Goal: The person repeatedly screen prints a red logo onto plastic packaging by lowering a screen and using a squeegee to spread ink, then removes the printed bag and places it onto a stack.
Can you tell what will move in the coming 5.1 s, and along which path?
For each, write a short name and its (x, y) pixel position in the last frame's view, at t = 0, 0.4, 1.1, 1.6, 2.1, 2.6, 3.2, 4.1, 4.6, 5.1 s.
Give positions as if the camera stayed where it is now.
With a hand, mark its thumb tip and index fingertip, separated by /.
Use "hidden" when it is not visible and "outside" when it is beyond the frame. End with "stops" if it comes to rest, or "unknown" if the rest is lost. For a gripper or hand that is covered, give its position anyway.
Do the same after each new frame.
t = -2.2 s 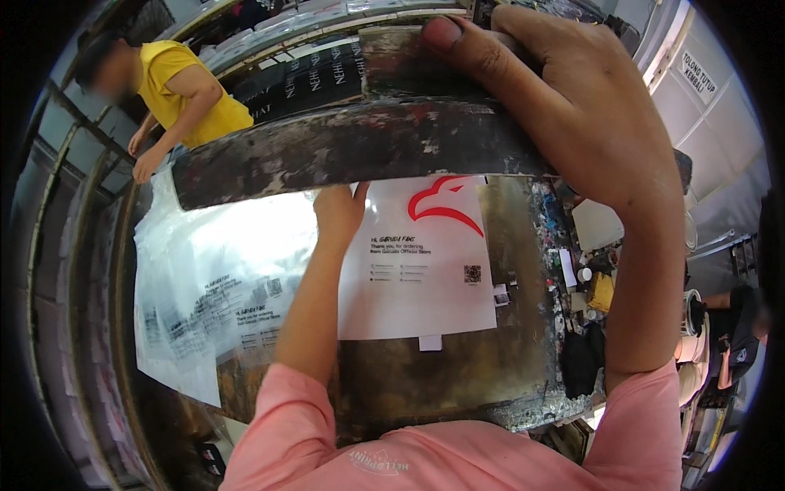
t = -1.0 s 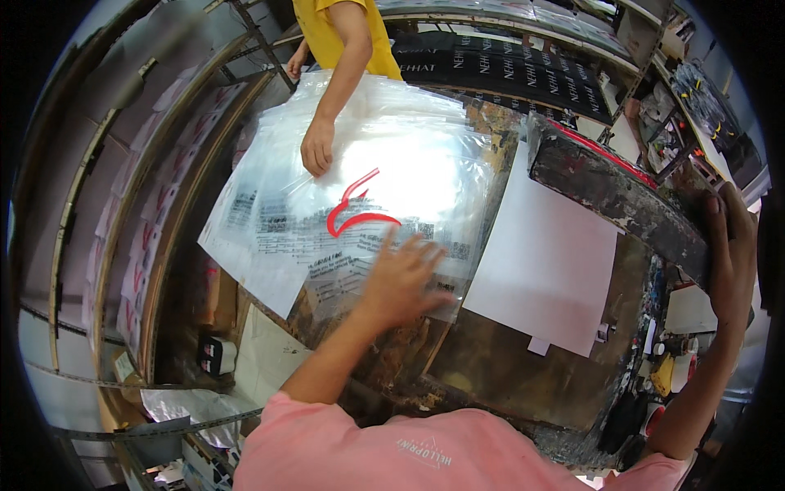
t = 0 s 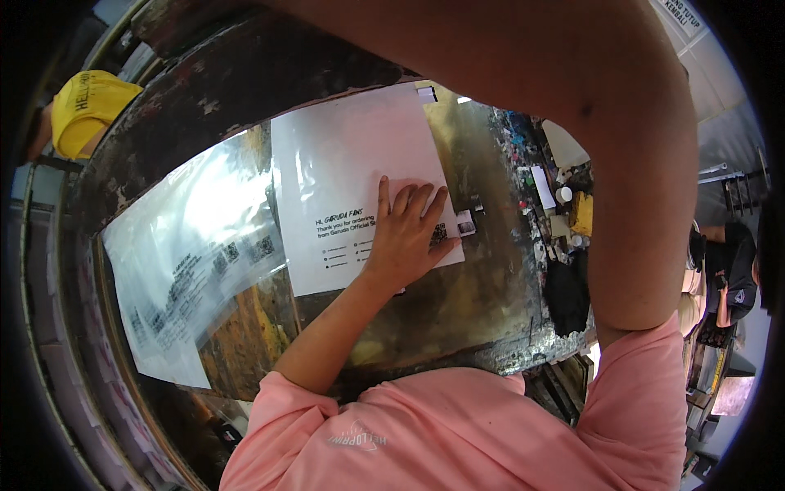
wooden screen printing frame: (282, 68) (353, 166) (390, 175) (389, 162) (265, 20) (225, 133) (270, 84) (394, 162) (394, 170) (371, 158)
wooden squeegee: (322, 120) (350, 177) (373, 105) (394, 161) outside outside (233, 6) (411, 239) (362, 80) (397, 235)
clear plastic bag: (362, 196) (355, 288) hidden hidden (362, 182) (246, 256) (130, 318) (130, 318) hidden hidden
left hand: (455, 240)/(444, 192) (255, 308)/(215, 255) (350, 337)/(289, 295) (339, 326)/(270, 281) (306, 125)/(295, 117) (183, 264)/(179, 264) (458, 294)/(428, 212) (337, 314)/(284, 274) (343, 340)/(284, 296) (301, 314)/(255, 278)
right hand: (271, 7)/outside (359, 181)/(403, 121) (393, 109)/(376, 91) (405, 161)/(397, 144) outside outside outside (430, 239)/(416, 214) (377, 82)/(365, 62) (400, 244)/(420, 209)

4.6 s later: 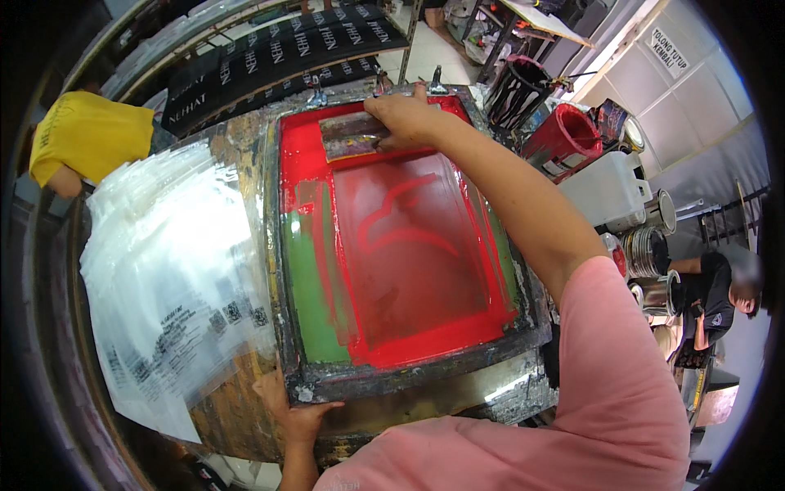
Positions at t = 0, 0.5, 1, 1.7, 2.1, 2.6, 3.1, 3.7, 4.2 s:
wooden screen printing frame: (399, 233) (399, 239) (209, 181) (326, 203) (389, 213) (377, 192) (397, 226) (395, 234) (398, 244)
wooden squeegee: (370, 133) (425, 321) outside (470, 100) (406, 68) (272, 31) (417, 299) (371, 134) (427, 325)
clear plastic bag: hidden hidden (346, 278) (163, 427) (65, 348) (65, 348) (65, 348) hidden hidden
left hand: (347, 404)/(282, 359) (314, 388)/(256, 345) (317, 181)/(312, 168) (222, 331)/(184, 304) (465, 354)/(439, 277) (473, 368)/(459, 297) (342, 379)/(286, 337) (353, 402)/(279, 352) (325, 393)/(252, 341)
right hand: (385, 136)/(375, 114) (426, 329)/(450, 298) outside (498, 77)/(574, 97) (412, 96)/(549, 84) (477, 99)/(539, 77) (436, 309)/(430, 276) (389, 136)/(376, 114) (429, 329)/(452, 300)

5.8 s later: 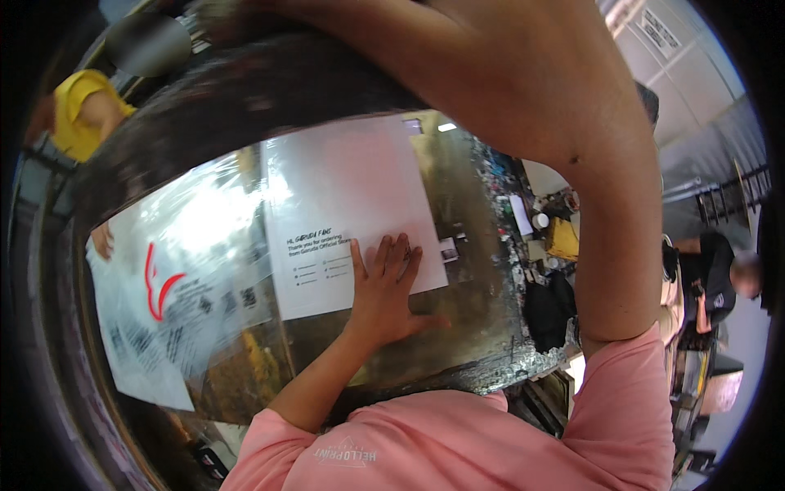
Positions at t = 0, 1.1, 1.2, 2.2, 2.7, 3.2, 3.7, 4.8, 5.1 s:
wooden screen printing frame: (307, 86) (371, 194) (367, 196) (357, 188) (298, 34) (251, 86) (258, 80) (340, 173) (333, 165)
wooden squeegee: hidden (385, 266) (379, 258) (385, 189) outside outside outside (332, 83) (328, 81)
clear plastic bag: (353, 218) hidden hidden hidden (349, 189) (242, 220) (92, 330) stops
clear plastic bag: hidden hidden hidden hidden hidden hidden (184, 297) (369, 366) (365, 385)
left hand: (445, 324)/(413, 248) (327, 345)/(274, 302) (327, 348)/(273, 304) (350, 289)/(291, 236) (288, 183)/(272, 161) (175, 249)/(175, 254) (341, 278)/(310, 228) (397, 320)/(366, 265) (375, 309)/(342, 262)
right hand: outside/(419, 9) (407, 255)/(395, 241) (403, 247)/(390, 233) (372, 209)/(431, 161) outside outside outside (308, 58)/(438, 81) (323, 75)/(424, 66)

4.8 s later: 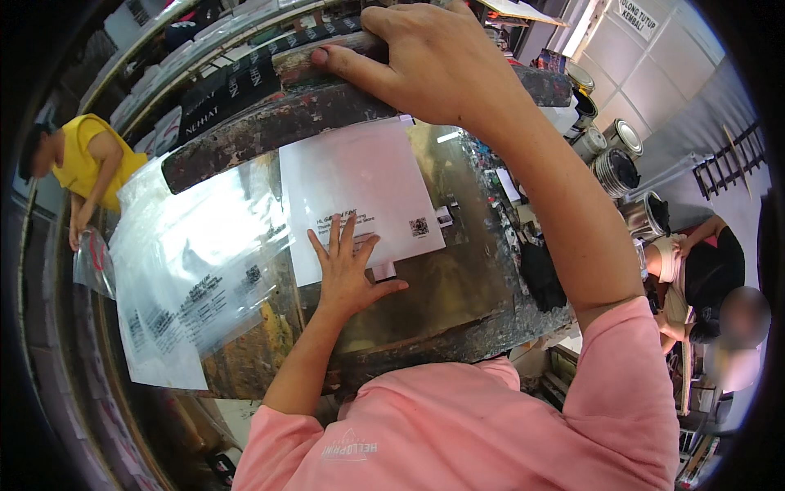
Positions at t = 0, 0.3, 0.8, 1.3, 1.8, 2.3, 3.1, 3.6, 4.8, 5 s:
wooden screen printing frame: (343, 110) (339, 114) (378, 175) (380, 188) (365, 154) (308, 28) (324, 69) (317, 62) (383, 184) (374, 179)
wooden squeegee: (337, 61) (335, 65) (400, 238) (349, 105) (387, 198) (368, 139) (330, 22) hidden (359, 101) (376, 161)
clear plastic bag: (358, 199) (355, 209) hidden hidden hidden (357, 168) (167, 224) (167, 224) hidden hidden
clear plastic bag: hidden hidden hidden hidden hidden hidden (276, 164) (378, 79) hidden hidden
left hand: (404, 287)/(374, 239) (383, 275)/(352, 232) (337, 314)/(291, 280) (345, 331)/(281, 290) (293, 273)/(244, 248) (300, 147)/(297, 145) (393, 270)/(354, 213) (451, 289)/(421, 224) (345, 327)/(283, 292) (338, 316)/(280, 285)
right hand: (326, 45)/(398, 59) (332, 58)/(391, 54) (418, 236)/(406, 221) (367, 105)/(353, 90) (392, 198)/(411, 171) outside/(383, 19) (313, 3)/(387, 22) (337, 43)/(392, 42) (372, 99)/(361, 90) (391, 159)/(385, 145)

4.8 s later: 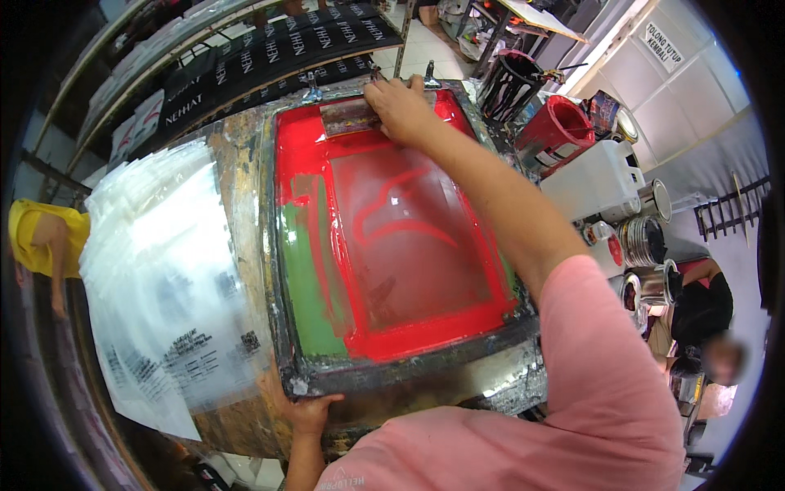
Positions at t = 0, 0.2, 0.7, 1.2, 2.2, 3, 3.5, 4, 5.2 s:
wooden screen printing frame: (390, 227) (382, 226) (395, 99) (293, 138) (370, 121) (380, 227) (395, 223) (393, 245) (275, 111)
wooden squeegee: (365, 115) (389, 207) outside (482, 8) hidden (393, 291) (374, 122) (421, 166) outside
clear plastic bag: hidden hidden (363, 252) (273, 307) (227, 466) hidden hidden hidden hidden
clear plastic bag: hidden hidden hidden hidden (376, 247) hidden hidden (370, 265) (92, 413)
left hand: (348, 395)/(273, 354) (341, 387)/(271, 347) (282, 174)/(269, 162) (186, 293)/(187, 292) (472, 360)/(446, 293) (341, 383)/(282, 342) (350, 392)/(272, 349) (221, 241)/(215, 228) (382, 359)/(338, 295)
right hand: (383, 115)/(370, 101) (407, 206)/(402, 188) unknown

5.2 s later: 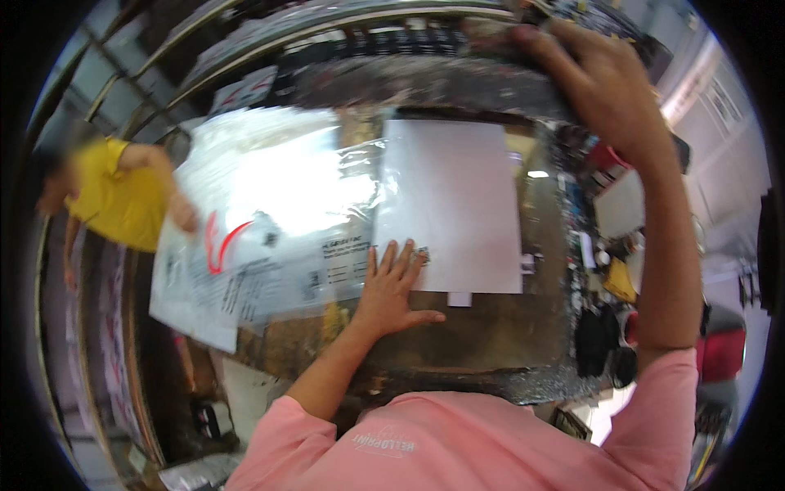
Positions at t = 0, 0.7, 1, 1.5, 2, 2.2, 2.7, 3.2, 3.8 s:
wooden screen printing frame: (442, 83) (480, 99) (468, 172) (465, 210) (472, 205) (462, 197) (465, 102) (467, 94) (467, 129)
wooden squeegee: (509, 39) (492, 51) (500, 207) (468, 234) (473, 138) (482, 211) (511, 68) (522, 71) (533, 109)
clear plastic bag: (374, 215) (446, 228) (447, 280) hidden hidden hidden (440, 221) (416, 217) (228, 259)
left hand: (441, 316)/(419, 252) (505, 331)/(502, 268) (401, 277)/(353, 221) (397, 337)/(356, 282) (409, 336)/(355, 280) (408, 319)/(353, 269) (409, 153)/(402, 136) (330, 176)/(330, 174) (192, 260)/(174, 263)
right hand: (525, 54)/(537, 41) (509, 61)/(548, 64) (502, 217)/(524, 188) (485, 235)/(478, 220) (483, 140)/(476, 119) (494, 224)/(495, 202) (517, 68)/(561, 82) (519, 62)/(567, 76) (502, 106)/(538, 105)

